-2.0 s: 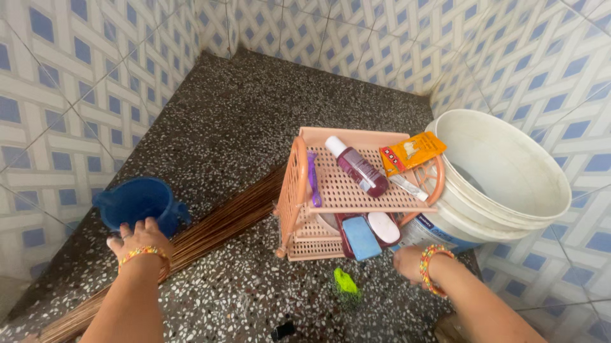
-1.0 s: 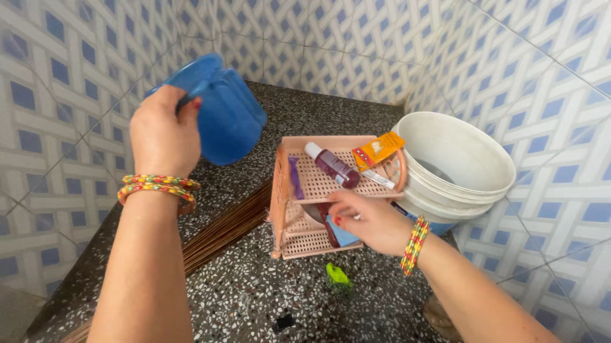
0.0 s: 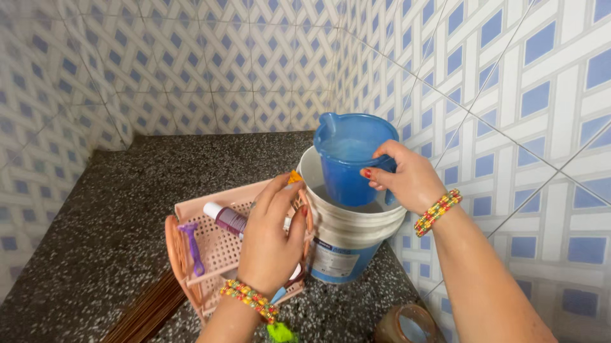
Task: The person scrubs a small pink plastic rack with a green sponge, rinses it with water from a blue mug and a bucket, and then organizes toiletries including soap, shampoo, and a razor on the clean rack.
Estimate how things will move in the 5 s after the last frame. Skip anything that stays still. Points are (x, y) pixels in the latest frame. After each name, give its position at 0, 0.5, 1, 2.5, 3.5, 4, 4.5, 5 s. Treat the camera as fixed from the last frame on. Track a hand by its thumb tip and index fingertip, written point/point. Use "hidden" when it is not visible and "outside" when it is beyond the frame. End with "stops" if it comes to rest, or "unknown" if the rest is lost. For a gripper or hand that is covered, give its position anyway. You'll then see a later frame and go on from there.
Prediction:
blue plastic mug: (354, 158) (338, 197) (333, 196) outside outside (328, 299) (319, 292) (319, 292)
green sponge: (281, 333) (281, 333) (281, 333) (281, 333) (281, 333) (281, 333) (277, 314) (278, 315)
pink plastic rack: (224, 248) (224, 248) (224, 248) (224, 248) (242, 249) (245, 242) (241, 231) (241, 228)
left hand: (301, 212)/(298, 186) (284, 202)/(285, 183) (296, 212)/(299, 199) (260, 304)/(265, 297) (238, 318)/(232, 316) (238, 312)/(231, 305) (234, 291)/(237, 292) (238, 281)/(245, 278)
right hand: (366, 173)/(371, 166) (349, 212)/(344, 200) (341, 212)/(341, 204) (282, 339)/(291, 326) outside/(306, 327) (333, 318)/(348, 298) (291, 319)/(292, 306) (280, 342)/(269, 315)

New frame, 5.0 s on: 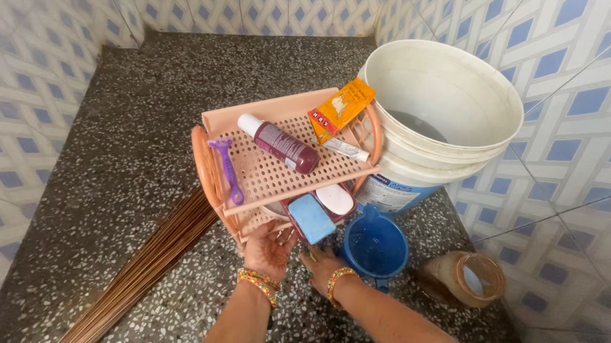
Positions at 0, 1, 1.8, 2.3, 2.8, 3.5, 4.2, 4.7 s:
green sponge: (313, 256) hidden hidden (458, 235) (467, 243) stops
pink plastic rack: (284, 170) (255, 136) (261, 148) (265, 169) (276, 182) (289, 179) (283, 173) (283, 173)
maroon soap dish: (320, 208) (320, 208) (320, 208) (320, 208) (320, 208) (320, 208) outside outside
blue soap bar: (311, 218) (311, 218) (311, 218) (311, 218) (311, 218) (311, 218) (352, 282) (355, 291)
left hand: (272, 221)/(279, 218) (260, 200)/(262, 189) (258, 198)/(261, 187) (253, 214)/(255, 210) (252, 221)/(256, 221) (243, 229)/(254, 225) (268, 332)/(266, 317) (263, 310)/(255, 301)
right hand: (314, 281)/(302, 253) (476, 223)/(458, 212) (472, 261)/(478, 255) (462, 237)/(453, 216) (351, 256)/(346, 249) (282, 214)/(280, 206) (362, 291)/(353, 262) (360, 310)/(349, 276)

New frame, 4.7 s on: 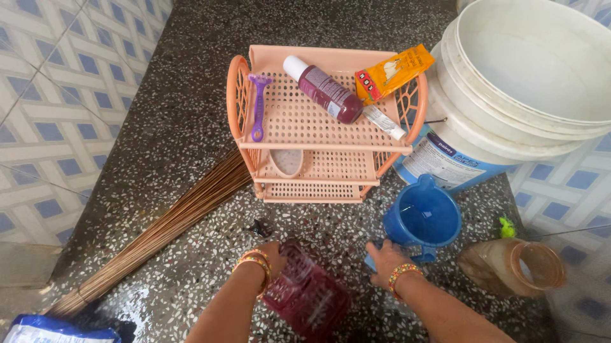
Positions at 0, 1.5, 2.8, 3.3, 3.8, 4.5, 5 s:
maroon soap dish: (305, 293) (319, 243) (332, 229) (331, 235) (332, 228) (327, 253) (349, 189)
blue soap bar: (372, 260) (329, 225) (311, 218) (311, 218) (311, 218) (311, 218) hidden
white oval soap bar: hidden hidden hidden (350, 312) (313, 247) (294, 245) (294, 245)
left hand: (282, 259)/(275, 251) (296, 230)/(300, 220) (292, 221)/(294, 222) (293, 228)/(297, 221) (294, 224)/(297, 216) (287, 213)/(288, 212) (268, 172)/(276, 171)
right hand: (374, 280)/(369, 247) (335, 241)/(333, 205) outside (357, 323)/(355, 313) (319, 256)/(316, 238) (374, 234)/(370, 234) (382, 197)/(379, 195)

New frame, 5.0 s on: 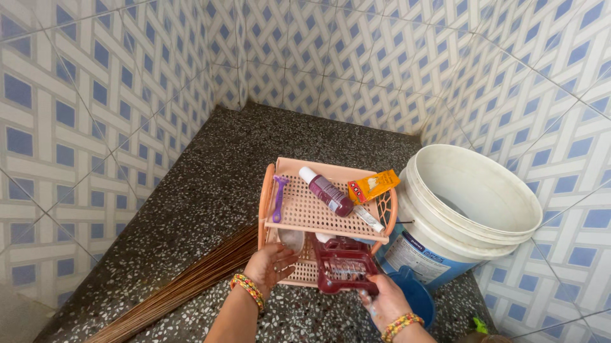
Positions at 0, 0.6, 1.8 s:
pink plastic rack: (325, 219) (323, 219) (322, 184)
maroon soap dish: (345, 265) (329, 256) (334, 226)
left hand: (280, 244)/(286, 244) (271, 241)/(263, 241) (268, 185)/(271, 190)
right hand: (371, 276)/(369, 275) (350, 253)/(364, 262) (373, 205)/(384, 209)

